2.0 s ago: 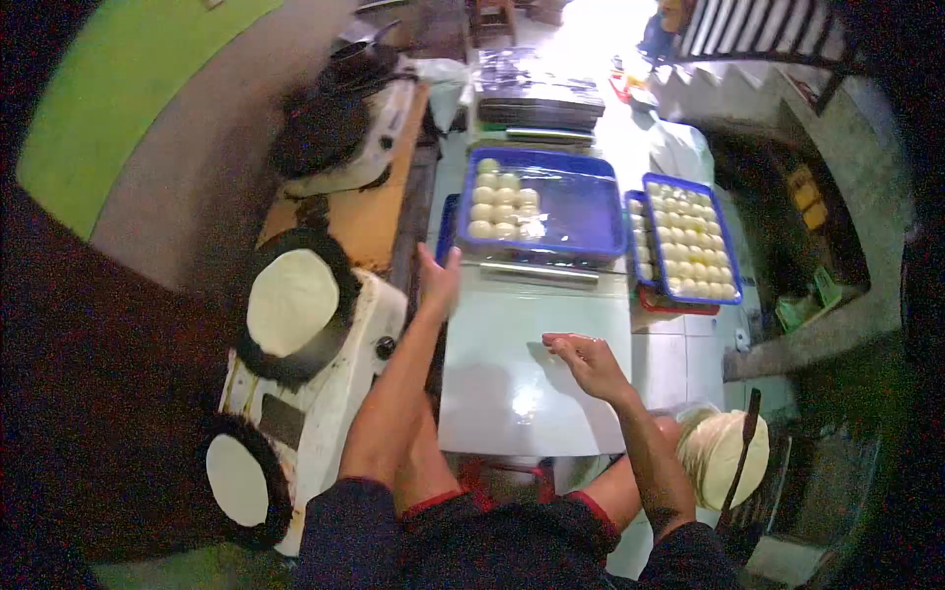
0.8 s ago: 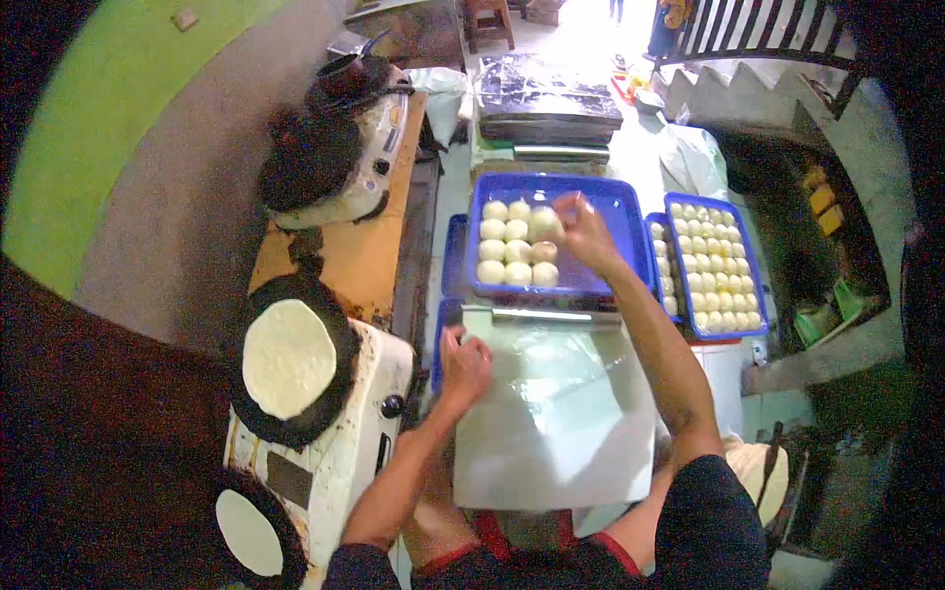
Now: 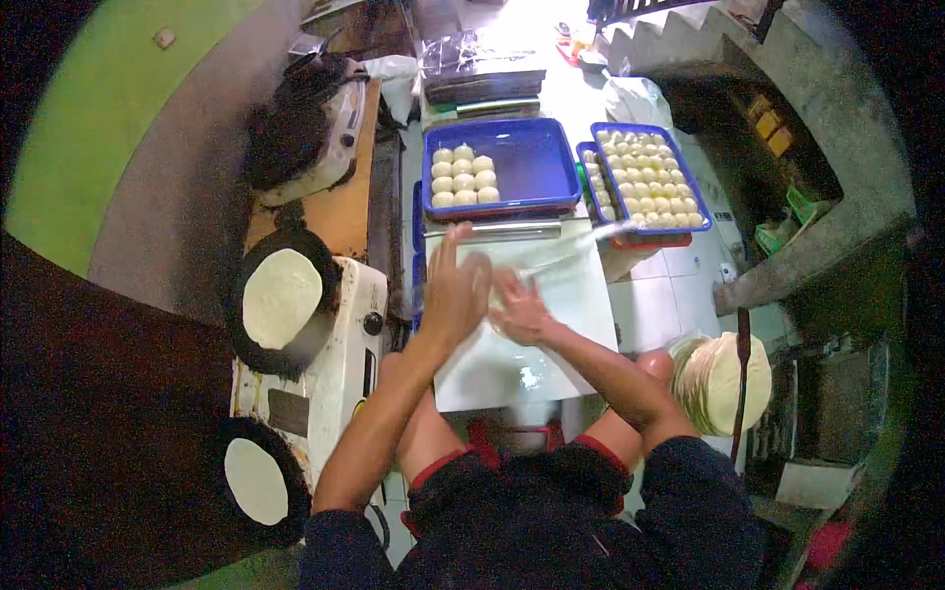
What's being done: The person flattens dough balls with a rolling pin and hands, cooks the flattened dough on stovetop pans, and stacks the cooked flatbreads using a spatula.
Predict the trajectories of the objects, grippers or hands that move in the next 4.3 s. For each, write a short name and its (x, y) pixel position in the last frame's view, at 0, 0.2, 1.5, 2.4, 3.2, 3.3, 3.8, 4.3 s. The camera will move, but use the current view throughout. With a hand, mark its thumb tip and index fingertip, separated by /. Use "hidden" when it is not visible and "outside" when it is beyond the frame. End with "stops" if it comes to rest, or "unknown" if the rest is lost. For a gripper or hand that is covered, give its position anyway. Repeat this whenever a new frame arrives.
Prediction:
metal rolling pin: (514, 229) (514, 229) (512, 305) (518, 302) (531, 308) (529, 297) (521, 242) (529, 230)
clear plastic sheet: (539, 263) (540, 310) (532, 322) stops
pale dough piece: (509, 307) (529, 318) stops
left hand: (487, 271)/(481, 261) (491, 341)/(489, 333) (502, 403)/(506, 396) (505, 408)/(509, 392) (496, 402)/(501, 394) (498, 398)/(504, 392) (528, 355)/(524, 330) (550, 297)/(537, 263)
right hand: (491, 311)/(501, 276) (590, 271)/(588, 257) (495, 313)/(492, 285) (509, 292)/(514, 277) (530, 336)/(513, 308) (538, 327)/(518, 295) (520, 247)/(521, 215) (740, 425)/(770, 407)

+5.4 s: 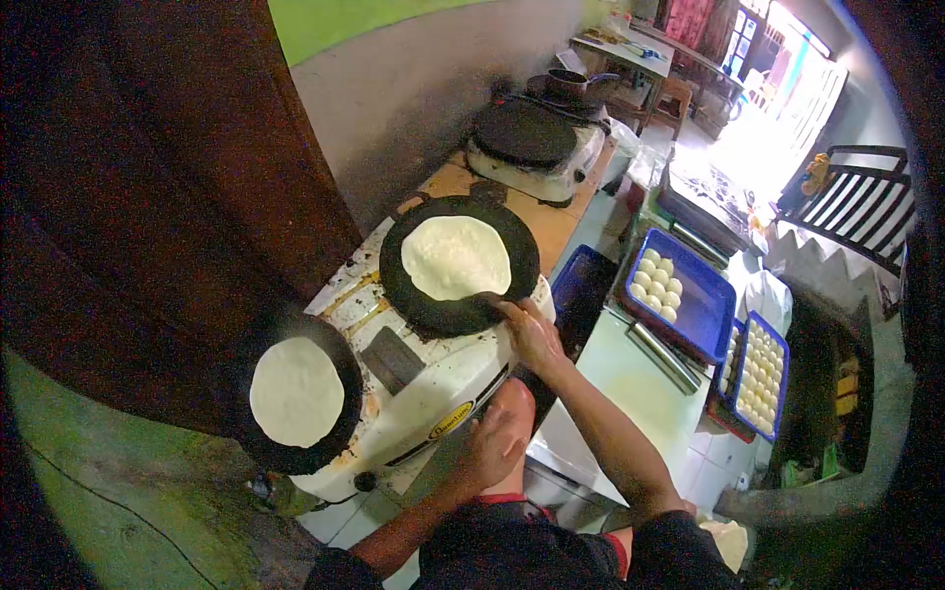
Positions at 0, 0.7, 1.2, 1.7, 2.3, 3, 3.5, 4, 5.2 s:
long dark spatula: (490, 301) (576, 337) (532, 295) (694, 426) outside (732, 568) stops
clear plastic sheet: (638, 410) (638, 410) (638, 410) (638, 410) (638, 410) (638, 410) (638, 410) (653, 403) (677, 303)
pale dough piece: (644, 406) (644, 406) (644, 406) (644, 406) (644, 406) (644, 406) (644, 406) (644, 406) (641, 427)
round flatbread: (455, 257) (451, 264) (474, 267) (691, 380) (736, 565) (725, 557) stops
left hand: (515, 439)/(514, 421) (483, 273)/(442, 237) (495, 247)/(517, 204) (631, 387)/(631, 375) (739, 524)/(724, 536) (720, 533)/(713, 526) (625, 486)/(640, 476) (703, 348)/(706, 341) (628, 392)/(621, 395)
right hand: (509, 325)/(501, 306) (631, 379)/(619, 360) (556, 315)/(540, 293) (708, 473)/(712, 458) outside outside (665, 578)/(679, 571) (690, 452)/(686, 451) (673, 402)/(652, 392)

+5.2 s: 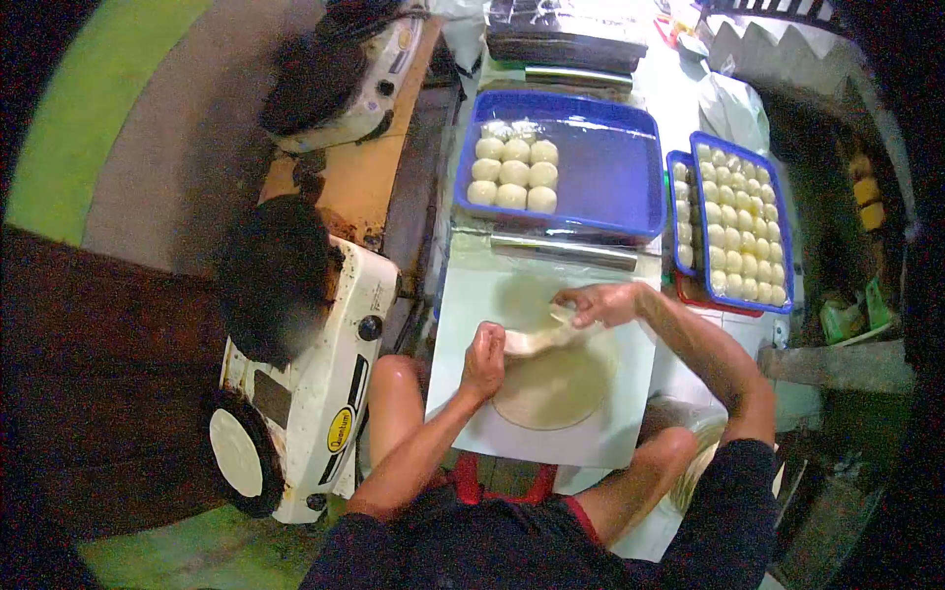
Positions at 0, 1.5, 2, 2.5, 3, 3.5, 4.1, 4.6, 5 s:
clear plastic sheet: (558, 177) (558, 177) (558, 177) (557, 183) (513, 319) (532, 300) (535, 244) (542, 289) (556, 370)
pale dough piece: (549, 369) (262, 281) (270, 273) stops
pale dough piece: (543, 152) (543, 152) (543, 152) (543, 152) (543, 152) (541, 155) (538, 361) (520, 368) (525, 383)
left hand: (504, 333)/(503, 336) (241, 306)/(240, 289) (259, 305)/(243, 282) (453, 216)/(430, 221) (408, 367)/(375, 352) (478, 290)/(445, 248) (466, 244)/(470, 245) (485, 301)/(483, 298) (483, 396)/(485, 396)
right hand: (571, 333)/(549, 316) (249, 287)/(245, 262) (286, 333)/(291, 305) (586, 316)/(577, 302) (589, 164)/(597, 138) (531, 159)/(545, 153) (546, 348)/(543, 331) (486, 357)/(517, 311) (539, 378)/(549, 347)

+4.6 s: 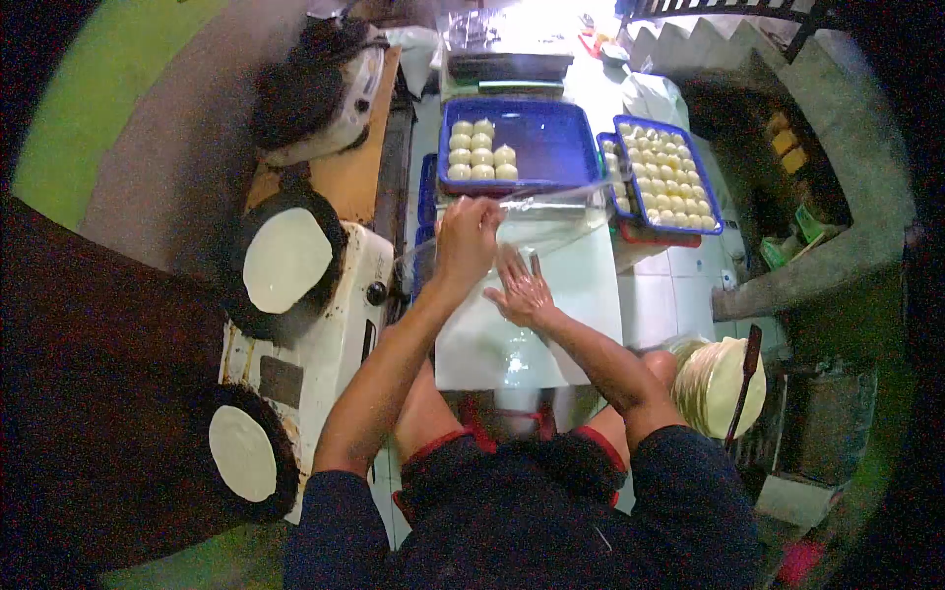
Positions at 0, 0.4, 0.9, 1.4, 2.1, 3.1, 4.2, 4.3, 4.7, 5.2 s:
metal rolling pin: (534, 211) (534, 211) (526, 219) (527, 275) (527, 282) (524, 281) (536, 278) (536, 269) (517, 211) (517, 211)
clear plastic sheet: (524, 224) (550, 284) (534, 308) stops
left hand: (495, 216)/(492, 216) (502, 295)/(503, 295) (509, 384)/(516, 376) (506, 392)/(515, 380) (503, 387)/(512, 380) (506, 388)/(514, 381) (507, 387)/(519, 381) (510, 385)/(520, 377) (545, 308)/(542, 275) (557, 303)/(546, 266)
right hand: (486, 295)/(504, 255) (533, 304)/(534, 283) (512, 234)/(499, 201) (505, 294)/(495, 265) (507, 282)/(505, 257) (513, 272)/(518, 256) (531, 287)/(525, 258) (525, 277)/(520, 252) (584, 234)/(604, 200) (724, 452)/(746, 440)

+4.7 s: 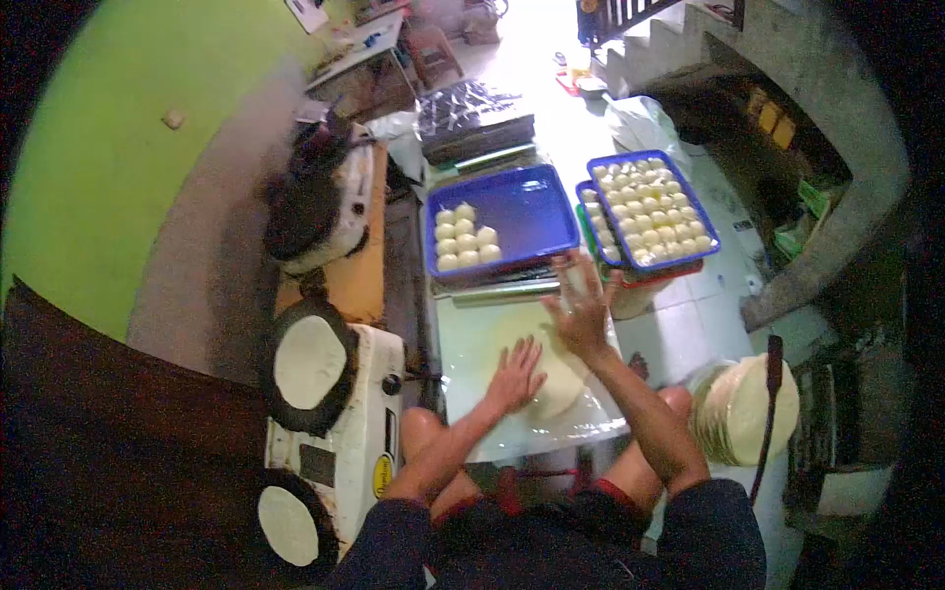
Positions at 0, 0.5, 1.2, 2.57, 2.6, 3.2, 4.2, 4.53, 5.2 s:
long dark spatula: (769, 413) (771, 411) (337, 530) (312, 515) (305, 519) (713, 408) (782, 410) (767, 402) (770, 401)
clear plastic sheet: (532, 376) (532, 376) (532, 376) (532, 376) (532, 376) (532, 376) (532, 376) (532, 376) (556, 376)
round flatbread: (288, 525) (288, 525) (288, 525) (292, 528) (291, 529) (674, 336) (757, 400) stops
left hand: (542, 376)/(535, 346) (552, 370)/(536, 337) (406, 512)/(395, 500) (245, 509)/(243, 518) (236, 511)/(235, 518) (510, 391)/(516, 380) (739, 402)/(727, 401) (673, 386)/(666, 383) (511, 368)/(506, 355)
right hand: (553, 305)/(563, 269) (755, 477)/(778, 459) (371, 536)/(350, 532) (324, 521)/(308, 519) (322, 521)/(306, 520) (735, 476)/(736, 457) (794, 467)/(792, 466) (772, 465)/(775, 462) (653, 413)/(653, 408)

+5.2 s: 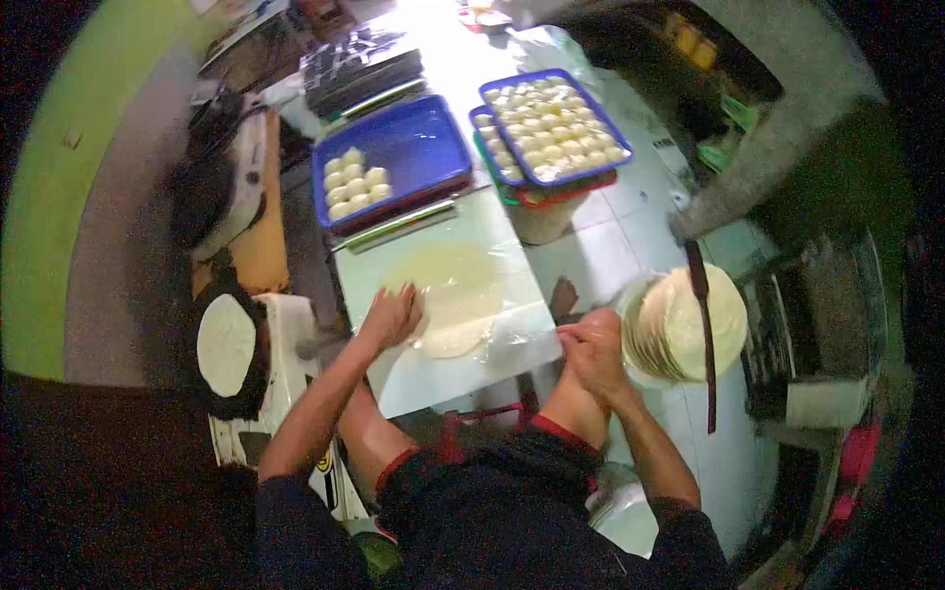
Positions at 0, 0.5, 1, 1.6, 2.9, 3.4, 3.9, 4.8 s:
clear plastic sheet: (465, 307) (388, 196) (373, 177) (373, 177) (373, 177) (373, 177) (373, 177) (375, 191)
pale dough piece: (444, 298) (444, 298) (445, 299) (457, 323) (245, 531) (238, 530) (251, 523) (220, 492)
left hand: (414, 304)/(408, 291) (366, 217)/(357, 196) (401, 291)/(395, 287) (426, 326)/(440, 334) (247, 535)/(235, 528) (277, 550)/(261, 538) (270, 565)/(274, 561) (312, 241)/(326, 259)
right hand: (566, 336)/(566, 330) (406, 256)/(408, 257) (430, 270)/(424, 259) (451, 305)/(417, 295) (249, 533)/(236, 523) (280, 541)/(271, 529) (289, 562)/(287, 552) (458, 315)/(458, 310)

